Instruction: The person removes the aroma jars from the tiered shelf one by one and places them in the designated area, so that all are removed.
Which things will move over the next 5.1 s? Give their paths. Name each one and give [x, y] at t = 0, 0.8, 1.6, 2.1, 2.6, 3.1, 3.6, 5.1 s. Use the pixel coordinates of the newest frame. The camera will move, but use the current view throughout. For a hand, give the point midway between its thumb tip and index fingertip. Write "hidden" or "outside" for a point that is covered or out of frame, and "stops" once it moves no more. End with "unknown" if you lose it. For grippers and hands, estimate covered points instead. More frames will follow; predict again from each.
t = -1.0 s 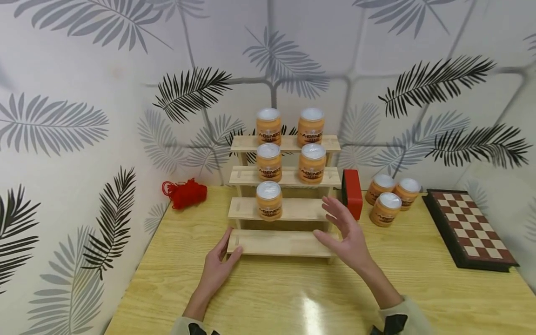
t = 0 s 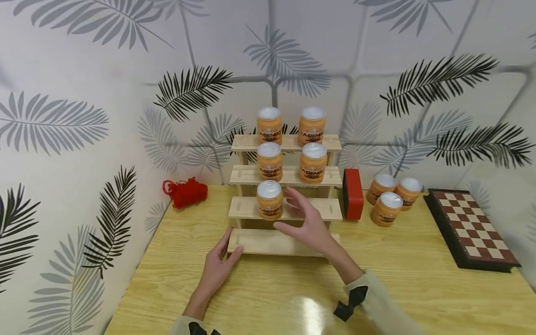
orange jar with white lid: [270, 200] [269, 199] [270, 199] [270, 199] [269, 199] [278, 197] [291, 201] [352, 203]
right hand: [281, 202] [269, 195] [270, 194] [269, 194] [269, 194] [277, 194] [289, 196] [347, 198]

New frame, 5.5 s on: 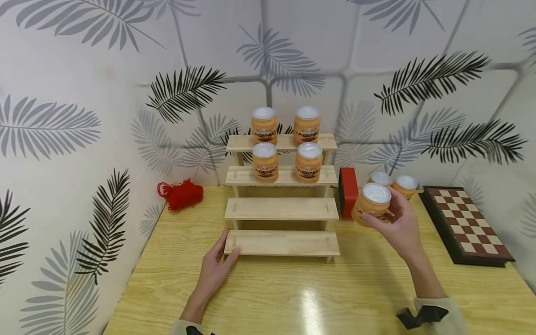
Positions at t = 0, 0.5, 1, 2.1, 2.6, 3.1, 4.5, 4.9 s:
orange jar with white lid: [372, 204] [396, 210] [410, 219] [413, 214] stops
right hand: [364, 199] [387, 204] [399, 213] [403, 205] [402, 203] [405, 200] [379, 177] [356, 174]

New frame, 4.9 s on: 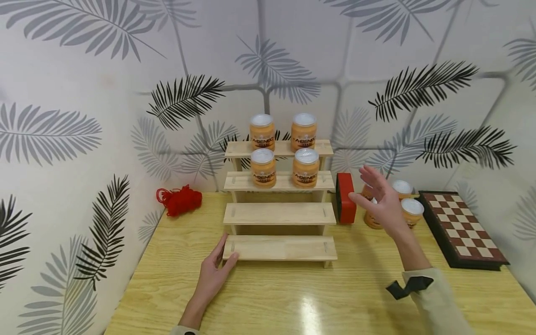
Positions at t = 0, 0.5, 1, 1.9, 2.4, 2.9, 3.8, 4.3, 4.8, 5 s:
orange jar with white lid: [306, 168] [306, 168] [306, 168] [305, 168] [305, 168] [306, 168] [319, 173] [334, 181] [351, 198] [356, 203]
right hand: [352, 179] [330, 175] [311, 168] [302, 163] [302, 163] [303, 164] [315, 168] [329, 175] [346, 190] [351, 196]

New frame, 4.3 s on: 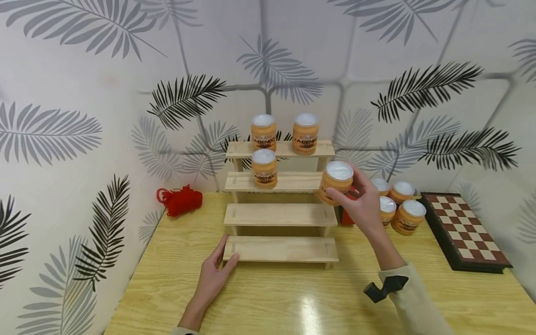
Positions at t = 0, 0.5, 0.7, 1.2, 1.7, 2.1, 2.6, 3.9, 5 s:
orange jar with white lid: [336, 182] [353, 199] [358, 205] [369, 220] [381, 233] [388, 237] stops
right hand: [331, 177] [348, 191] [353, 197] [362, 211] [374, 224] [381, 228] [381, 229] [382, 212] [292, 176]

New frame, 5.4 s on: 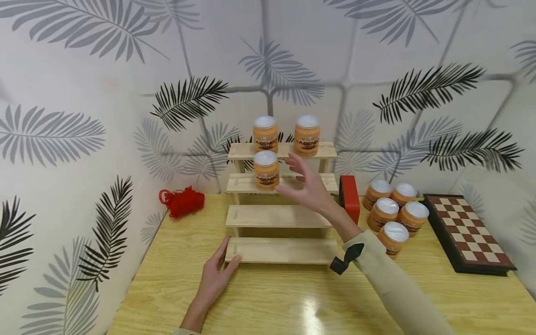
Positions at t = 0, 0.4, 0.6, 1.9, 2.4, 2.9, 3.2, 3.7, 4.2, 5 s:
orange jar with white lid: [266, 170] [266, 170] [266, 170] [269, 170] [279, 169] [298, 169] [311, 171] [332, 174] [361, 187] [421, 213]
right hand: [283, 169] [271, 166] [268, 165] [268, 165] [277, 164] [294, 164] [307, 165] [327, 169] [354, 180] [410, 205]

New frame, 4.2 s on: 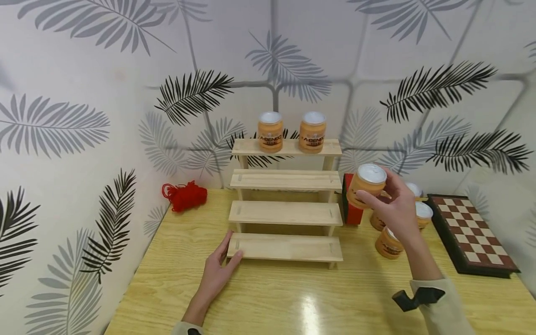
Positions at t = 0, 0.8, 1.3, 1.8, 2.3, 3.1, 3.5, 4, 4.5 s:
orange jar with white lid: [367, 186] [436, 214] [453, 234] [444, 243] [433, 245] stops
right hand: [359, 179] [415, 205] [434, 221] [426, 230] [418, 232] [416, 232] [424, 222] [409, 200] [382, 182]

